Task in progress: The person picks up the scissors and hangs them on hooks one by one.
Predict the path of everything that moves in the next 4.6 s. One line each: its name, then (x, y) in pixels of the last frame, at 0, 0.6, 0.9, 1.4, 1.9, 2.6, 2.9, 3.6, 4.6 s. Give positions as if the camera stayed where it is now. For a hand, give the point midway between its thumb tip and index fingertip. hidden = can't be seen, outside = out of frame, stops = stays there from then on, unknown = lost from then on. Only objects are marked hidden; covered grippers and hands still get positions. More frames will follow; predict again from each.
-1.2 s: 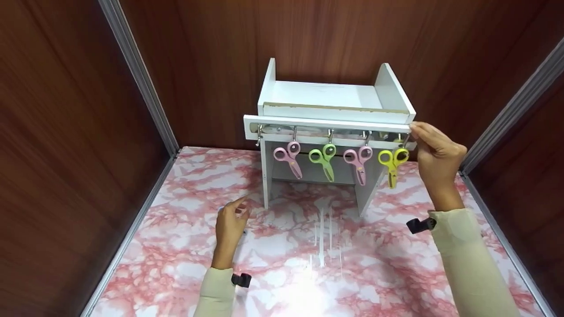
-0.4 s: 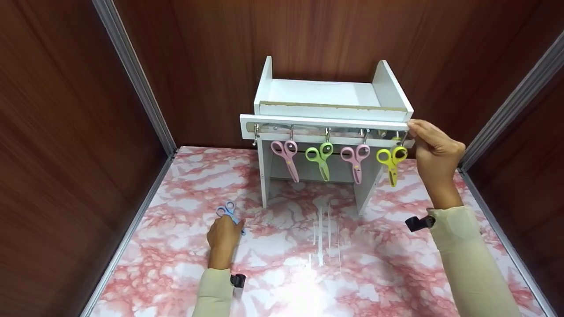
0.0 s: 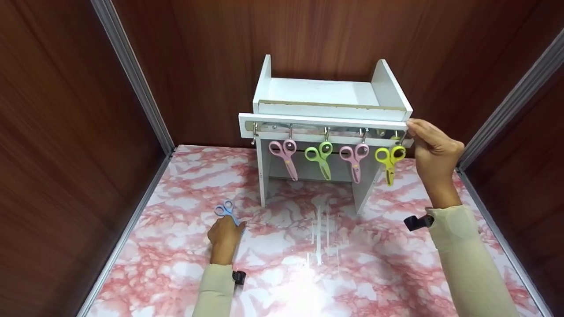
light blue scissors: (230, 214) (230, 214) (230, 214) (231, 214) (231, 214) (232, 211) (233, 211) (240, 204) (244, 192)
left hand: (245, 225) (246, 225) (245, 226) (242, 226) (241, 226) (240, 227) (242, 227) (247, 222) (257, 210)

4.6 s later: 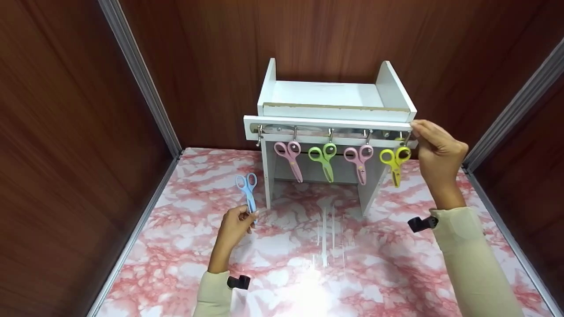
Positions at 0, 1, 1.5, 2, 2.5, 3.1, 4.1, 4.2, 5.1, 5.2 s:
light blue scissors: (249, 194) (250, 182) (251, 176) (248, 172) (252, 167) (254, 165) (258, 160) stops
left hand: (262, 212) (265, 202) (265, 197) (265, 192) (267, 188) (269, 186) (276, 180) stops

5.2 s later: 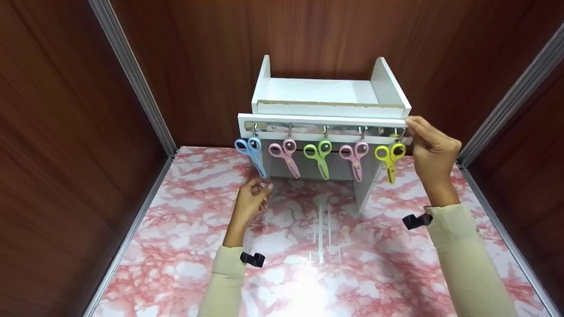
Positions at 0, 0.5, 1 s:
left hand: (274, 180) (253, 185) (231, 145)

